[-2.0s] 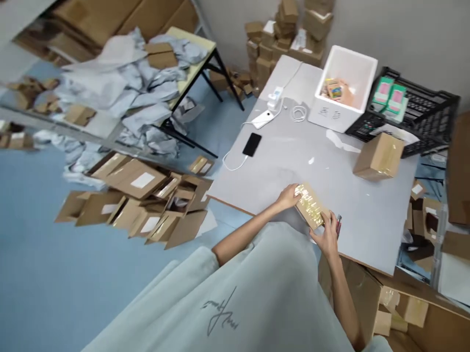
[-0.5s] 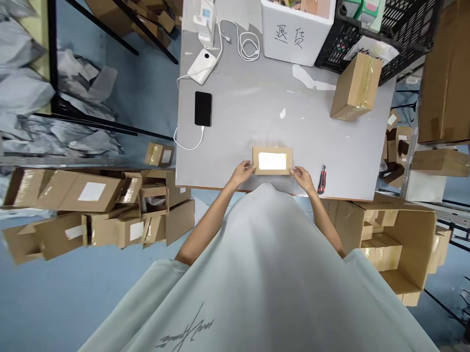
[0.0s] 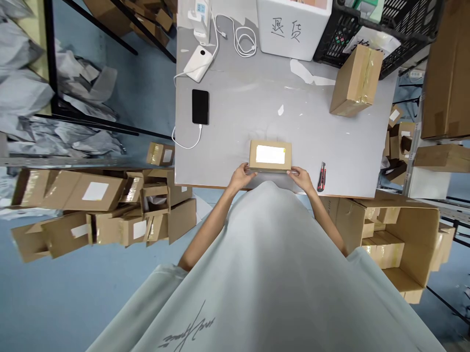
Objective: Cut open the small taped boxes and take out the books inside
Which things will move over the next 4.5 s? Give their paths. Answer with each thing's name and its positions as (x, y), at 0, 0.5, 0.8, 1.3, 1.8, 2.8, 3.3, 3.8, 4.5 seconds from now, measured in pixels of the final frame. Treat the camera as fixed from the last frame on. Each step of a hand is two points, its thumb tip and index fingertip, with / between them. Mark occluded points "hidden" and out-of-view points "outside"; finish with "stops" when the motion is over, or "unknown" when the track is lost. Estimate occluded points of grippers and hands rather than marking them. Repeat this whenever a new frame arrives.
small taped cardboard box: (270, 156) (271, 163) (270, 163) (270, 163) (273, 160) (272, 161) (271, 163) (285, 162) (277, 161)
left hand: (257, 173)/(251, 164) (250, 163)/(251, 159) (244, 164)/(246, 159) (252, 174)/(250, 161) (253, 169)/(252, 158) (250, 160)/(251, 158) (248, 158)/(249, 158) (262, 162)/(263, 161) (261, 161)/(260, 160)
right hand: (286, 171)/(287, 169) (291, 164)/(291, 164) (294, 164)/(292, 163) (285, 175)/(288, 167) (290, 169)/(289, 164) (294, 164)/(292, 164) (289, 164)/(292, 162) (306, 163)/(307, 163) (286, 162)/(285, 161)

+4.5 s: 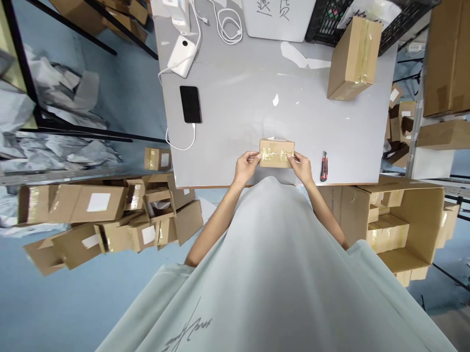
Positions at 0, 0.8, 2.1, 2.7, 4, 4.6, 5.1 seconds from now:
small taped cardboard box: (277, 154) (277, 144) (277, 148) (276, 149) (259, 157) (253, 156) (253, 156)
larger taped cardboard box: (355, 59) (355, 59) (355, 59) (355, 59) (355, 59) (366, 58) (347, 60)
left hand: (261, 154)/(259, 154) (259, 163)/(260, 153) (264, 154)/(260, 148) (260, 162)/(261, 149) (242, 149)/(241, 140) (314, 116)/(312, 106) (325, 86)/(326, 74)
right hand: (287, 153)/(285, 153) (290, 155)/(291, 157) (289, 154)/(291, 150) (284, 163)/(288, 157) (283, 166)/(282, 161) (357, 86)/(360, 87) (317, 96)/(324, 87)

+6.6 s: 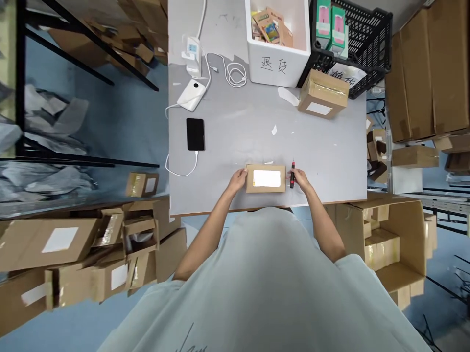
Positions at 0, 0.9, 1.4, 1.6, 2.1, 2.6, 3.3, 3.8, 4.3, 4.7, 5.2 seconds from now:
small taped cardboard box: hidden (279, 182) (277, 181) (278, 181) (279, 180) (278, 180) (276, 181) (263, 186) (282, 181) (292, 181) (293, 179)
red and black utility knife: (292, 175) (306, 180) (275, 184) (274, 183) (271, 184) (270, 184) (306, 178) (308, 178) (306, 174) (309, 171) (305, 179)
right hand: (291, 170)/(290, 173) (303, 180)/(304, 176) (281, 186)/(275, 179) (282, 184)/(275, 179) (281, 185)/(271, 181) (274, 184)/(268, 183) (316, 179)/(304, 178) (303, 178)/(304, 175) (299, 178)/(301, 172) (306, 177)/(307, 171) (302, 185)/(303, 174)

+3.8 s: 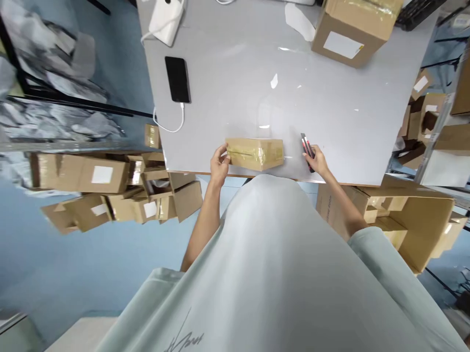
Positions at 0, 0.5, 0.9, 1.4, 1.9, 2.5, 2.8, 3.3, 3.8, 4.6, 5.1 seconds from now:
small taped cardboard box: (255, 154) (276, 151) (285, 153) stops
red and black utility knife: (308, 153) (300, 146) (307, 144) (298, 153) (278, 164) (274, 163) (273, 163) (272, 169) (270, 167) (293, 163) (293, 151)
left hand: (233, 152)/(229, 143) (256, 152)/(256, 141) (262, 142)/(265, 137) (269, 142)/(270, 141) (272, 141)/(270, 141) (269, 144)/(271, 142) (271, 145)/(271, 143) (269, 147)/(270, 146) (268, 145)/(269, 145) (270, 159)/(267, 142) (273, 163)/(268, 140)
right hand: (302, 151)/(305, 148) (291, 151)/(298, 144) (301, 151)/(305, 143) (292, 161)/(297, 146) (276, 170)/(280, 157) (274, 173)/(281, 158) (274, 175)/(279, 160) (274, 180)/(279, 167) (277, 183)/(277, 168) (289, 171)/(294, 157) (290, 158)/(294, 146)

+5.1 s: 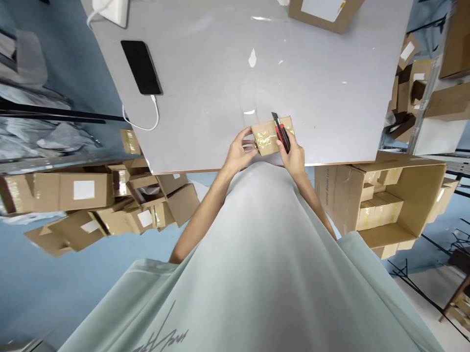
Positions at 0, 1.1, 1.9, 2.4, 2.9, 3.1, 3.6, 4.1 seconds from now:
small taped cardboard box: (273, 136) (273, 131) (273, 132) (275, 133) (275, 135) (277, 136) (274, 137) (254, 140)
red and black utility knife: (282, 133) (299, 143) (296, 136) (298, 144) (297, 146) (301, 149) (309, 152) (287, 134)
left hand: (263, 148)/(254, 125) (292, 150)/(291, 136) (292, 150)/(293, 132) (291, 151)/(292, 134) (290, 154)/(293, 138) (289, 155)/(292, 139) (285, 155)/(286, 138) (245, 158)/(240, 140)
right hand: (279, 141)/(282, 128) (299, 150)/(300, 136) (293, 150)/(301, 129) (298, 158)/(302, 141) (299, 162)/(302, 145) (302, 163)/(305, 148) (307, 157)/(306, 154) (282, 132)/(281, 138)

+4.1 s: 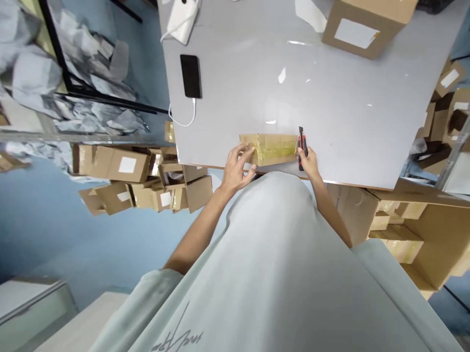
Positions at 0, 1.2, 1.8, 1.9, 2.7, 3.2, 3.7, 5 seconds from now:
small taped cardboard box: (269, 149) (273, 150) (272, 150) (273, 150) (270, 150) (290, 150) (293, 149) (291, 146)
red and black utility knife: (302, 148) (265, 152) (267, 150) (278, 151) (314, 152) (315, 149) (310, 148) (280, 159)
left hand: (257, 165)/(255, 148) (256, 158)/(260, 141) (257, 157)/(259, 142) (257, 157)/(259, 142) (251, 156)/(250, 141) (270, 156)/(268, 136) (276, 154)/(279, 138) (272, 137)/(274, 136)
right hand: (297, 145)/(296, 151) (263, 155)/(270, 151) (272, 151)/(272, 150) (286, 152)/(286, 152) (308, 151)/(309, 156) (310, 154)/(311, 143) (309, 156)/(312, 139) (280, 167)/(282, 150)

